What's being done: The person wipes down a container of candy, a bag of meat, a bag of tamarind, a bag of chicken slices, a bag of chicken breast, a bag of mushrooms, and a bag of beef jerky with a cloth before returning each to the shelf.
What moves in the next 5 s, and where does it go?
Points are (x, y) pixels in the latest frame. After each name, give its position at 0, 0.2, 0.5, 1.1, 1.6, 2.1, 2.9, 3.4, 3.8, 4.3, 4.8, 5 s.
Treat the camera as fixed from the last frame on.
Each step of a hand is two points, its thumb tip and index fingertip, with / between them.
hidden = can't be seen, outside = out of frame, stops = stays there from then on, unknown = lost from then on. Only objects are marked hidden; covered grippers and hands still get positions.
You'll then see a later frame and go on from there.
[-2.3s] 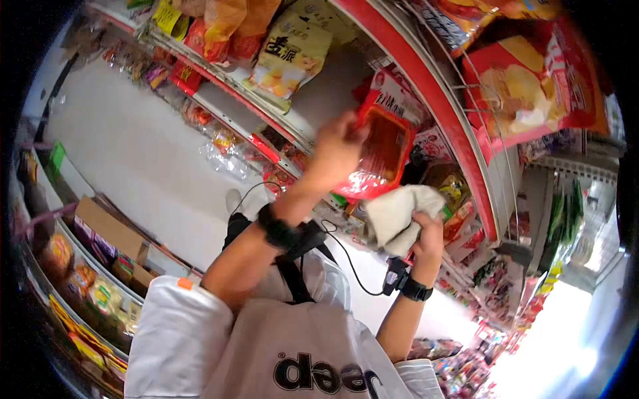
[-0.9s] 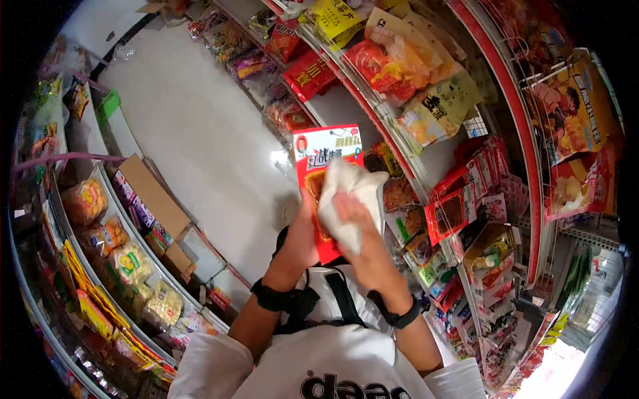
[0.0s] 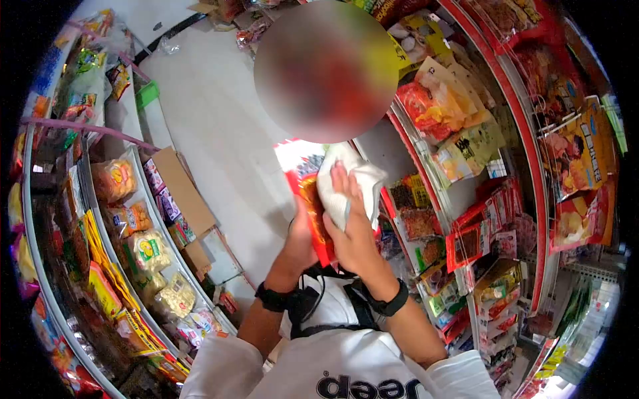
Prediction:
white cloth: (349, 182) (332, 198) (355, 189) (364, 188) (372, 210) (353, 233) (377, 216) (361, 226) (371, 221) (435, 265) (464, 320) (473, 320)
red snack packet with white top: (316, 195) (326, 178) (332, 185) (341, 211) (364, 217) (328, 193) (357, 219) (344, 214) (347, 207) (400, 208) (495, 287) (490, 291)
left hand: (297, 190)/(332, 174) (295, 200)/(320, 181) (301, 189)/(335, 174) (315, 195)/(350, 183) (333, 210)/(360, 200) (294, 192)/(335, 179) (323, 215)/(364, 198) (302, 207)/(351, 194) (313, 204)/(352, 193) (379, 199)/(402, 193) (484, 289)/(486, 278) (480, 284)/(486, 275)
right hand: (327, 222)/(327, 180) (325, 243)/(311, 198) (334, 226)/(331, 181) (347, 217)/(356, 178) (348, 237)/(352, 197) (361, 268)/(349, 242) (373, 262)/(369, 219) (368, 268)/(350, 232) (377, 267)/(371, 227) (437, 268)/(435, 258) (472, 300)/(475, 287) (482, 300)/(485, 291)

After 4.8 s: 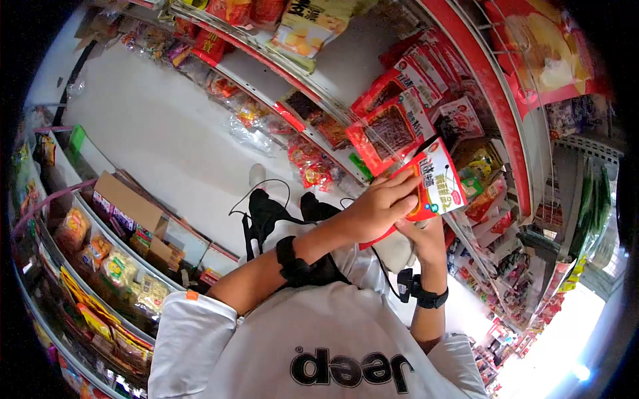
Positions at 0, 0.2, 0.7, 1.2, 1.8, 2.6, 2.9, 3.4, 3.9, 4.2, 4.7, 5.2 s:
white cloth: (395, 249) (424, 242) (468, 219) (468, 189) (410, 146) (418, 168) (351, 93) (213, 88) (211, 96) (224, 63) (200, 103) (219, 109)
red snack packet with white top: (419, 192) (428, 196) (467, 173) (474, 143) (397, 94) stops
red snack packet with white top: (391, 130) (391, 130) (398, 129) (417, 95) (230, 156) (264, 141) (279, 121) (202, 88) (193, 65) (206, 69) (189, 76) (164, 92)
left hand: (408, 195)/(415, 175) (418, 185)/(426, 169) (386, 114)/(379, 102) (400, 86)/(397, 79) (207, 164)/(208, 155) (246, 150)/(251, 133) (255, 124)/(274, 107) (171, 91)/(220, 76) (160, 74)/(206, 58) (169, 76)/(215, 67) (154, 83)/(199, 74) (136, 95)/(180, 76)
right hand: (397, 216)/(405, 191) (430, 209)/(433, 194) (479, 195)/(482, 186) (500, 174)/(504, 160) (408, 113)/(413, 105) (430, 163)/(431, 152) (352, 159)/(360, 128) (207, 158)/(191, 91) (190, 159)/(175, 102) (191, 128)/(184, 65) (185, 157)/(166, 98) (199, 159)/(191, 117)

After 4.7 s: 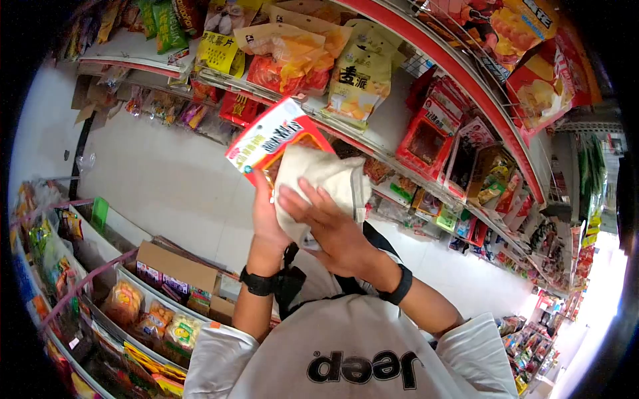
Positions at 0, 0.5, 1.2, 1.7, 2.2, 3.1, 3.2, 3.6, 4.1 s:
white cloth: (321, 188) (334, 188) (364, 174) (292, 190) (296, 174) (308, 195) (317, 194) (276, 177) (308, 169)
red snack packet with white top: (288, 160) (264, 179) (224, 182) (218, 185) (237, 197) (194, 203) (231, 192) (212, 209) (274, 194)
left hand: (256, 169)/(295, 156) (239, 182)/(278, 160) (207, 183)/(243, 156) (219, 194)/(260, 167) (239, 203)/(273, 171) (192, 189)/(195, 171) (230, 182)/(220, 169) (200, 209)/(244, 172) (243, 197)/(275, 170)
right hand: (312, 232)/(292, 188) (323, 231)/(310, 198) (388, 164)/(374, 161) (289, 241)/(272, 193) (278, 223)/(265, 181) (326, 181)/(308, 183) (309, 189)/(294, 185) (273, 232)/(249, 187) (294, 218)/(287, 170)

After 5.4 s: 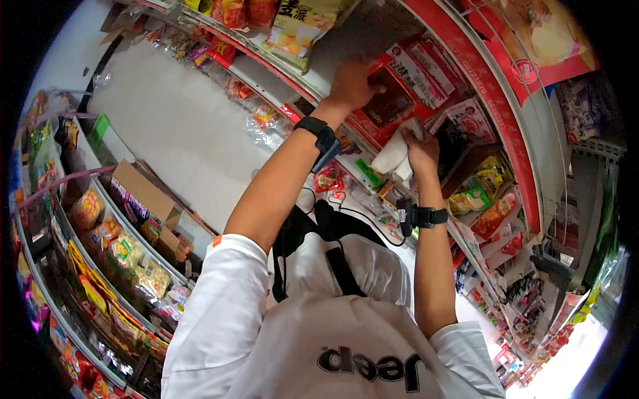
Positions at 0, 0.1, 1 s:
white cloth: (397, 152) (399, 151) (201, 169)
red snack packet with white top: (395, 92) (390, 94) (248, 101)
left hand: (383, 88)/(376, 61) (374, 94)/(370, 65) (201, 181)/(198, 171)
right hand: (404, 128)/(409, 128) (405, 128)/(408, 130) (198, 176)/(198, 166)

